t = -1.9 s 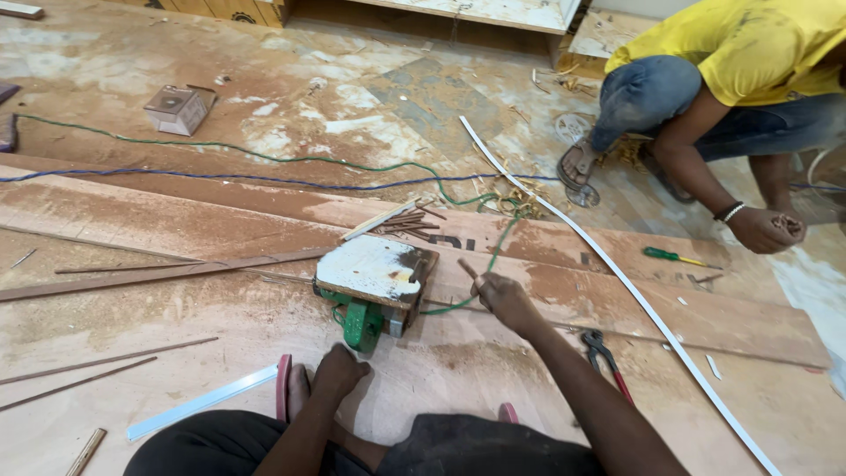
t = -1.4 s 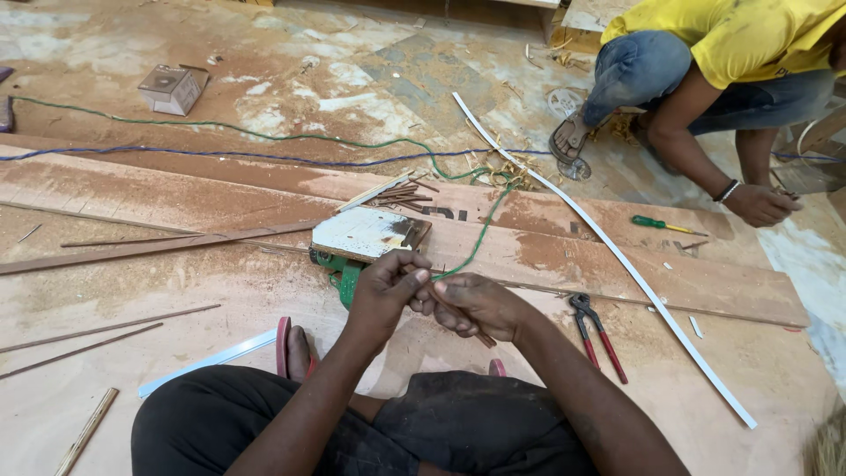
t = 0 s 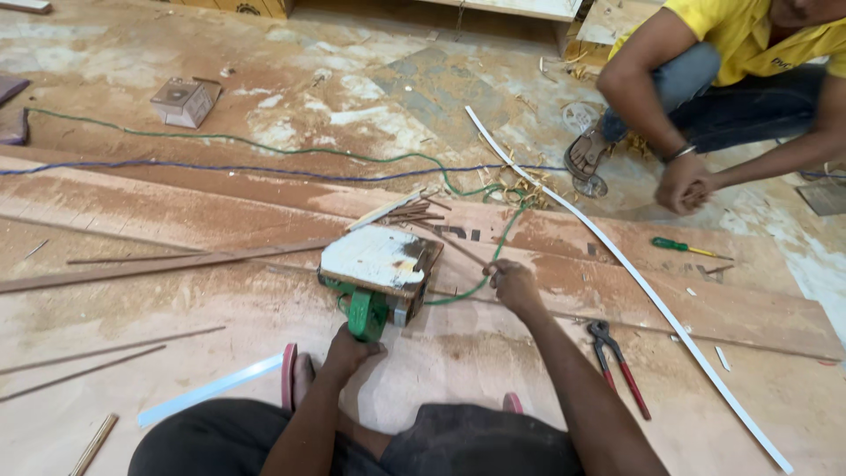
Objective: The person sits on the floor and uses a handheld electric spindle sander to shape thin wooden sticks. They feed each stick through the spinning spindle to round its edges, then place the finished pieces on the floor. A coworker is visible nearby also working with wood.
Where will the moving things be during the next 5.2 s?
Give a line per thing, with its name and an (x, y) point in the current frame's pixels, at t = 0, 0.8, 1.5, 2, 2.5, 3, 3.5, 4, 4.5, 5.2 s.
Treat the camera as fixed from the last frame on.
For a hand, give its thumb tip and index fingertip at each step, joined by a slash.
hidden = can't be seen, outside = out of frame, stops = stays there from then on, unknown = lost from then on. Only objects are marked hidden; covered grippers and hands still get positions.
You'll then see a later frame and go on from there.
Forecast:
short thin wooden sticks: (465, 253) (438, 254) (431, 252) (430, 254) (455, 267) hidden hidden hidden hidden hidden
pair of long thin wooden sticks: (95, 361) (95, 361) (95, 361) (95, 361) (95, 361) (95, 361) (95, 361) (95, 361) outside outside
left hand: (380, 345)/(368, 326) (385, 346)/(364, 321) (386, 343)/(367, 321) (386, 342)/(366, 322) (386, 342)/(365, 323) (391, 337)/(376, 326) (390, 328)/(389, 316) (284, 305)/(294, 285) (152, 372)/(156, 364) outside
right hand: (492, 266)/(487, 272) (474, 265)/(470, 267) (468, 263)/(463, 263) (465, 265)/(462, 265) (475, 273)/(466, 270) (545, 279)/(546, 278) (416, 350)/(432, 323) (395, 366)/(393, 358) (252, 355)/(249, 351) (135, 394)/(142, 377)

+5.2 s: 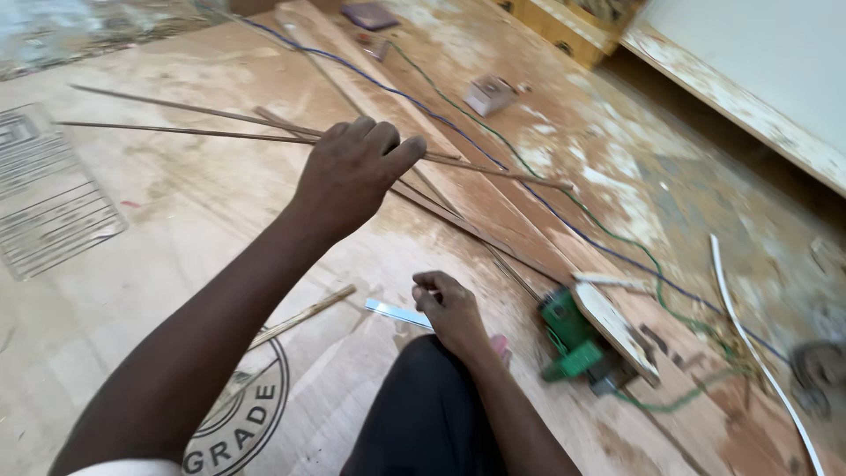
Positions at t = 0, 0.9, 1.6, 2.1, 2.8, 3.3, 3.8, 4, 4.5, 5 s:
medium-length thin wooden stick: (430, 201) (412, 181) (421, 214) (358, 192) (645, 299) (659, 380) (654, 354) (649, 347) (650, 348) (675, 356)
pair of long thin wooden sticks: (284, 132) (289, 219) (258, 221) (259, 221) (412, 259) stops
left hand: (391, 166)/(410, 151) (440, 202)/(441, 201) (396, 206)/(401, 202) (389, 223)/(391, 222) (591, 319)/(597, 308) (532, 388)/(524, 355) (528, 374)/(521, 347) (528, 374)/(521, 341) stops
right hand: (417, 289)/(418, 277) (461, 293)/(459, 283) (453, 294)/(451, 289) (458, 301)/(456, 290) (638, 346)/(639, 318) (680, 424)/(671, 413) (679, 398)/(668, 384) (676, 392)/(665, 381) (688, 408)/(669, 382) (675, 383)/(674, 372)

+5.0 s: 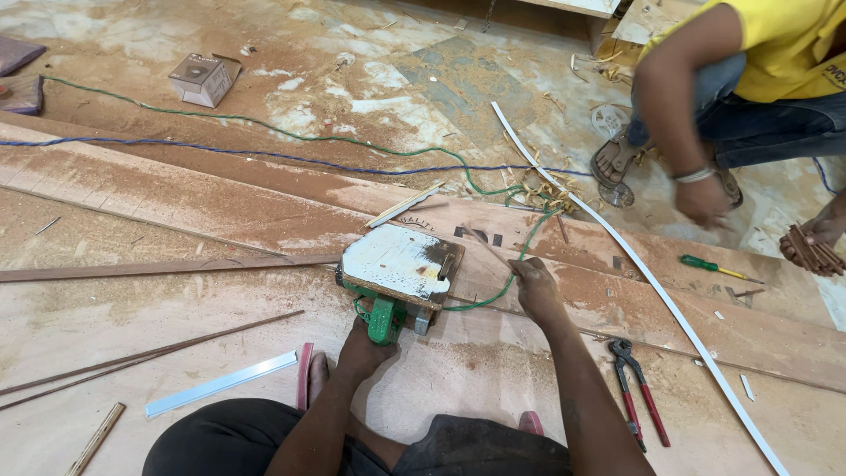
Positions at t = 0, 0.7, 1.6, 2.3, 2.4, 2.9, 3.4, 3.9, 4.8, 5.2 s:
medium-length thin wooden stick: (494, 254) (455, 256) (488, 257) (508, 259) (498, 260) (458, 259) (470, 267) hidden hidden hidden
pair of long thin wooden sticks: (148, 353) (148, 353) (148, 353) (148, 353) (148, 353) (148, 353) (148, 353) (148, 353) outside outside
left hand: (398, 347)/(376, 317) (397, 347)/(374, 316) (394, 344)/(371, 313) (397, 346)/(373, 313) (396, 347)/(373, 314) (395, 347)/(373, 318) (395, 348)/(374, 318) (397, 345)/(376, 319) (162, 375)/(165, 372) (138, 385)/(146, 375)
right hand: (515, 273)/(510, 263) (479, 267)/(482, 266) (495, 275)/(488, 272) (526, 272)/(526, 269) (516, 272)/(515, 269) (486, 266)/(482, 266) (487, 269)/(483, 267) (500, 290)/(500, 293) (282, 360)/(288, 356) (234, 376)/(226, 346)

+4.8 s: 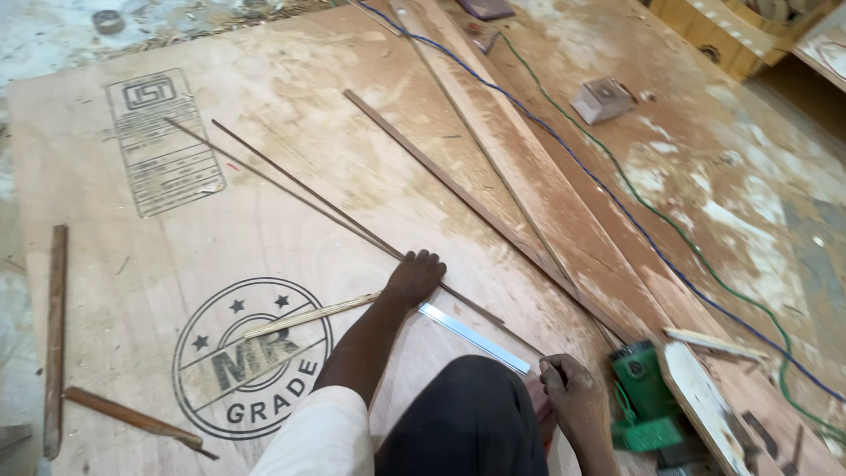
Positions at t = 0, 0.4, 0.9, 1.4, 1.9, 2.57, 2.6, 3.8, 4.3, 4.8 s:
pair of long thin wooden sticks: (357, 231) (354, 218) (651, 203) outside outside outside outside outside outside outside
left hand: (434, 278)/(435, 276) (442, 281)/(448, 278) (632, 402)/(690, 407) outside outside outside outside outside (755, 311)/(745, 245) (734, 323)/(748, 289)
right hand: (546, 366)/(546, 365) (527, 350)/(540, 325) (612, 386)/(603, 386) outside outside outside outside outside outside outside

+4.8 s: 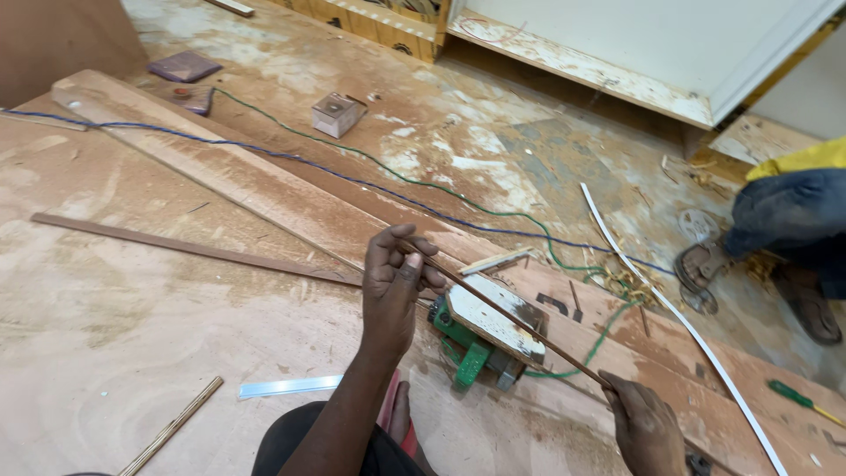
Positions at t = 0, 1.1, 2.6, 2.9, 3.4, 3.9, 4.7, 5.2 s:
pair of long thin wooden sticks: (542, 340) (554, 362) (562, 399) (571, 409) (569, 417) (574, 423) (684, 443) (688, 416)
left hand: (413, 256)/(407, 227) (383, 279)/(391, 267) (405, 274)/(410, 261) (423, 286)/(412, 265) (425, 287)/(416, 266) (427, 288)/(420, 268) (439, 295)/(428, 275) (436, 395)/(433, 363)
right hand: (608, 394)/(606, 374) (582, 385)/(585, 377) (545, 405)/(552, 378) (547, 405)/(548, 375) (540, 406)/(541, 368) (542, 410)/(539, 371) (593, 369)/(575, 357) (609, 356)/(599, 351)

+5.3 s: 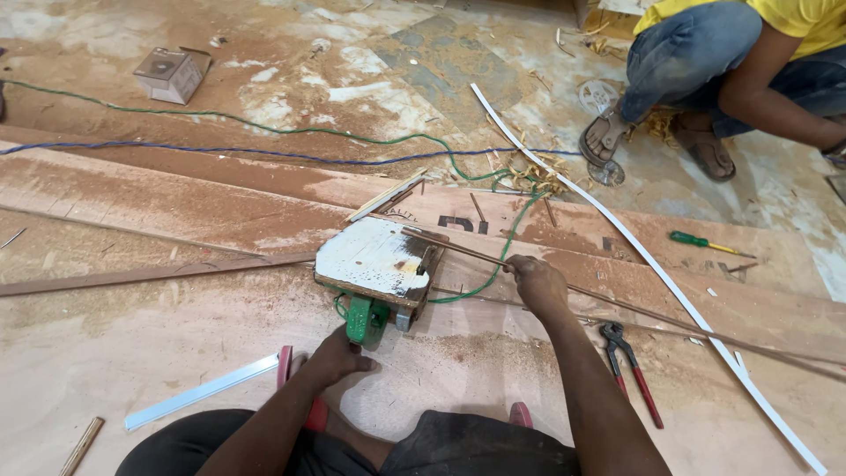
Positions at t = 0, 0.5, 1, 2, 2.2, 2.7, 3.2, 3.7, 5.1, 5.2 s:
pair of long thin wooden sticks: (615, 304) (609, 302) (606, 302) (626, 291) (627, 317) (611, 263) (586, 272) (584, 259) (611, 300) (611, 301)
left hand: (373, 364)/(361, 333) (377, 357)/(366, 332) (378, 355)/(370, 335) (380, 352)/(366, 328) (381, 351)/(367, 327) (387, 328)/(377, 317) (350, 271)/(359, 263) (314, 253)/(307, 242) (381, 354)/(373, 325) (381, 353)/(372, 322)
right hand: (518, 267)/(508, 264) (504, 275)/(495, 273) (503, 275)/(496, 272) (511, 274)/(498, 268) (517, 270)/(505, 265) (484, 246)/(464, 246) (450, 268)/(452, 257) (501, 236)/(501, 240) (520, 275)/(512, 277) (517, 274)/(511, 277)

